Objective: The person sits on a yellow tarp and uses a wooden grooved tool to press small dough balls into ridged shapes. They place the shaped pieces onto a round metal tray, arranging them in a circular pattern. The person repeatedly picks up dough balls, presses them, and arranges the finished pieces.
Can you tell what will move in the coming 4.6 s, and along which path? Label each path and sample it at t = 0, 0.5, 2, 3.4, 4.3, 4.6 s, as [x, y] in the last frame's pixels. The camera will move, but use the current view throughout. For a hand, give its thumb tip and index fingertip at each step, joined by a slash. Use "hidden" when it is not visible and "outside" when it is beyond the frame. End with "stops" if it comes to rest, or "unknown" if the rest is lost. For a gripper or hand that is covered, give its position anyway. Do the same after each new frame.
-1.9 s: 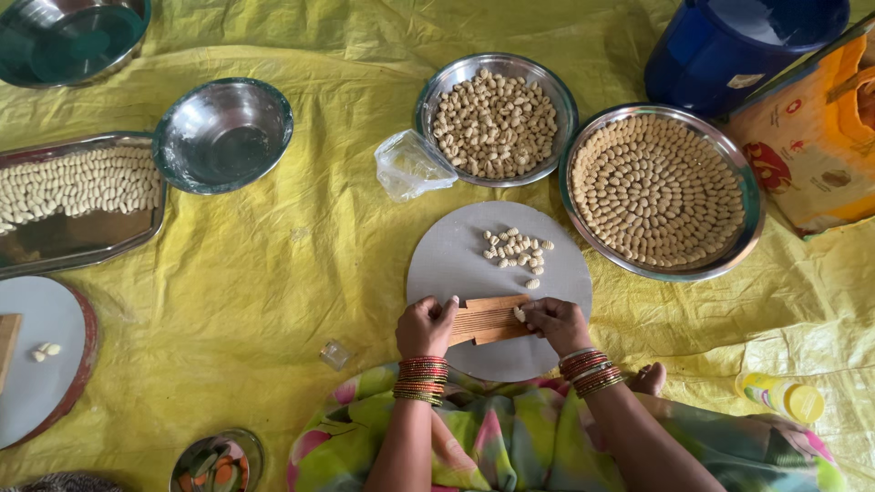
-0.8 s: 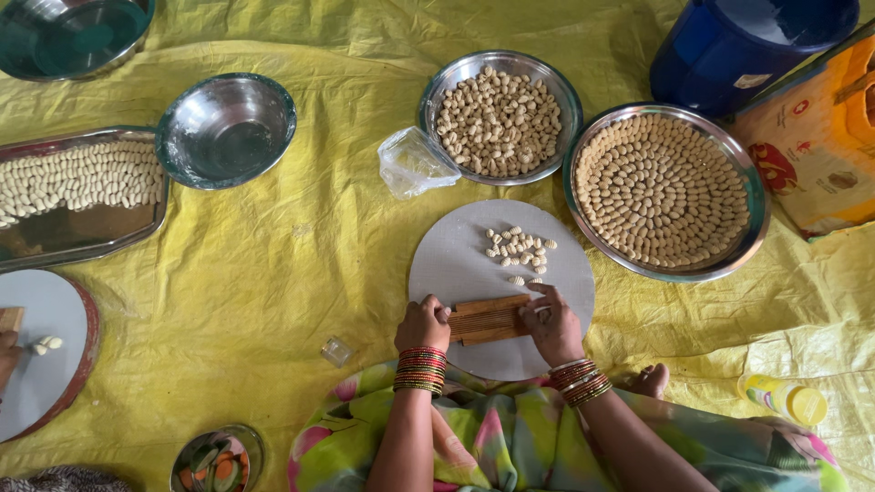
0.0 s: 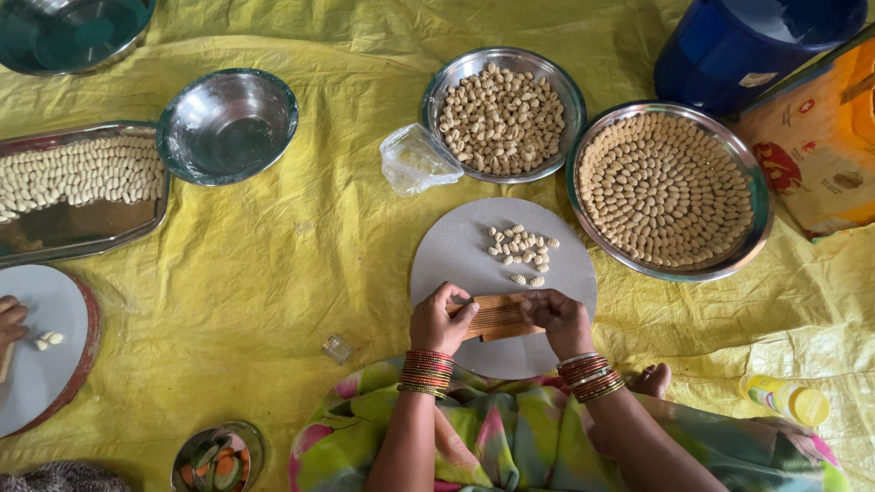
right hand: [527, 305]/[525, 296] [508, 325]/[502, 318] [532, 315]/[529, 309] [517, 324]/[529, 311] [553, 299]/[551, 289] [539, 299]/[534, 300]

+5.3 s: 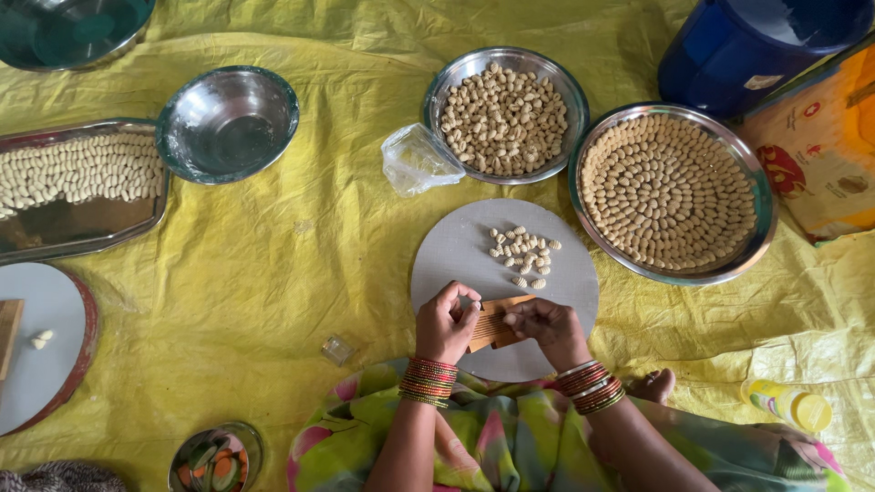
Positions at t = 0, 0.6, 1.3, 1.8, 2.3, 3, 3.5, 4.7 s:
small ridged dough piece: hidden [506, 319] [515, 318] [522, 316] [523, 314] [514, 294] [514, 294] hidden
left hand: [476, 304]/[473, 301] [473, 303]/[471, 301] [469, 305]/[466, 302] [465, 305]/[464, 303] [458, 302]/[454, 299] [456, 318]/[434, 305] [462, 320]/[442, 311] [502, 333]/[472, 283]
right hand: [514, 320]/[510, 316] [512, 319]/[510, 314] [523, 315]/[519, 313] [532, 315]/[529, 312] [532, 304]/[533, 304] [552, 294]/[541, 289] [520, 314]/[519, 302] [521, 311]/[522, 288]

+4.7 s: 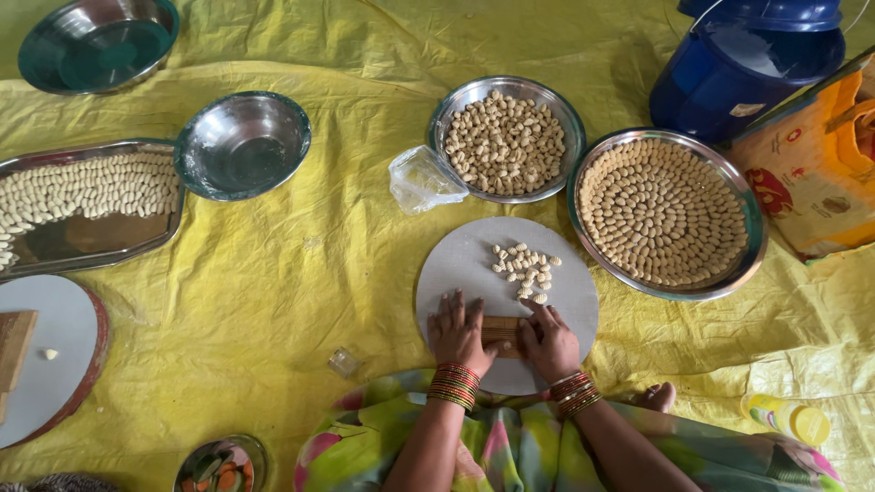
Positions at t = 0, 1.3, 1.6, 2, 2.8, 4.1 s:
grooved wooden board: [500, 335] [531, 367] [536, 367] [543, 353] [548, 342] [545, 343]
left hand: [506, 345]/[477, 296] [518, 370]/[503, 307] [510, 377]/[497, 302] stops
right hand: [525, 323]/[525, 300] [519, 312]/[568, 272] [511, 310]/[559, 251] [500, 295]/[515, 242] [541, 249]/[537, 236] [552, 246]/[551, 232]

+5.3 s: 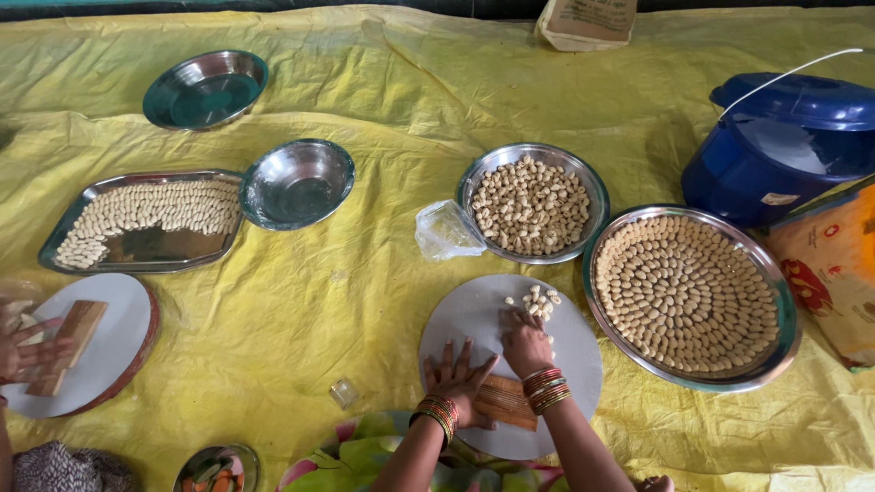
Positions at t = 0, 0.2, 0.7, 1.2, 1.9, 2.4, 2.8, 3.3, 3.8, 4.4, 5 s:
grooved wooden board: [500, 400] [504, 400] [488, 402] [454, 413] stops
small ridged dough piece: hidden hidden hidden hidden hidden hidden hidden hidden hidden [531, 278] [482, 289]
left hand: [496, 435]/[493, 355] [495, 436]/[497, 355] [489, 435]/[491, 355] [483, 374]/[473, 345] [446, 351]/[434, 334] [461, 331]/[445, 310] [458, 322]/[452, 304] stops
right hand: [506, 335]/[504, 310] [530, 319]/[527, 302] [556, 341]/[561, 323] [532, 352]/[558, 321] [543, 358]/[572, 320] [554, 345]/[579, 318] [523, 314]/[519, 291] [486, 299]/[489, 292] [527, 280]/[530, 277] [532, 285]/[534, 274] [493, 297]/[490, 283]

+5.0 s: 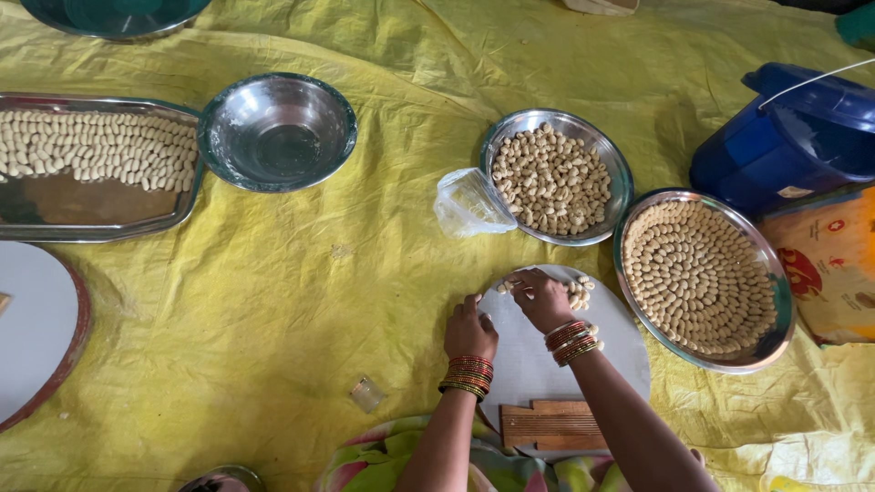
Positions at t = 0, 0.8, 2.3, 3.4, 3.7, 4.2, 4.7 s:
left hand: [484, 316]/[477, 296] [531, 355]/[489, 293] [531, 355]/[495, 292] stops
right hand: [515, 292]/[511, 278] [579, 281]/[583, 278] [526, 290]/[527, 281] [525, 292]/[522, 276] [523, 292]/[527, 285] [521, 288]/[521, 279] [529, 277]/[532, 270]

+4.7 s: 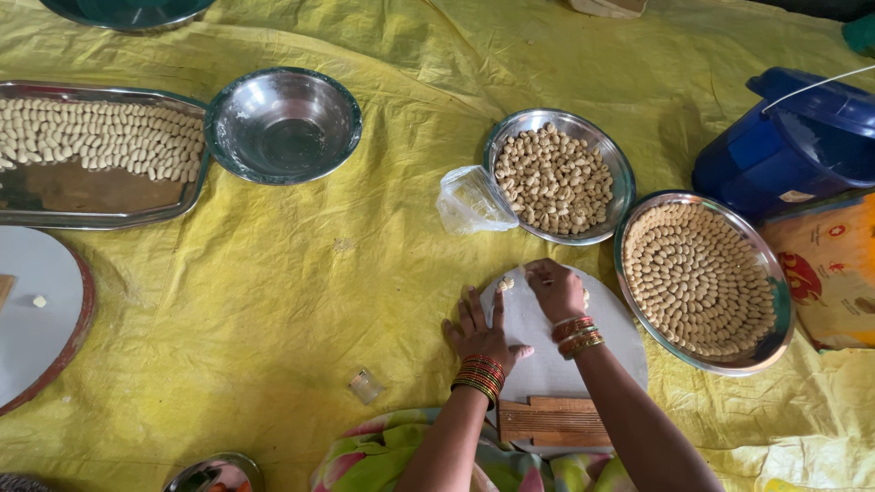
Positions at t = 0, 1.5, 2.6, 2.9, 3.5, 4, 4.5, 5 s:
small ridged dough piece: hidden hidden [564, 288] [566, 274] [532, 271] stops
right hand: [529, 276]/[533, 269] [526, 271]/[525, 269] [565, 286]/[571, 285] [566, 280]/[567, 269] [536, 271]/[536, 269] [564, 263]/[561, 259] [579, 295]/[585, 291] [592, 285]/[594, 286]

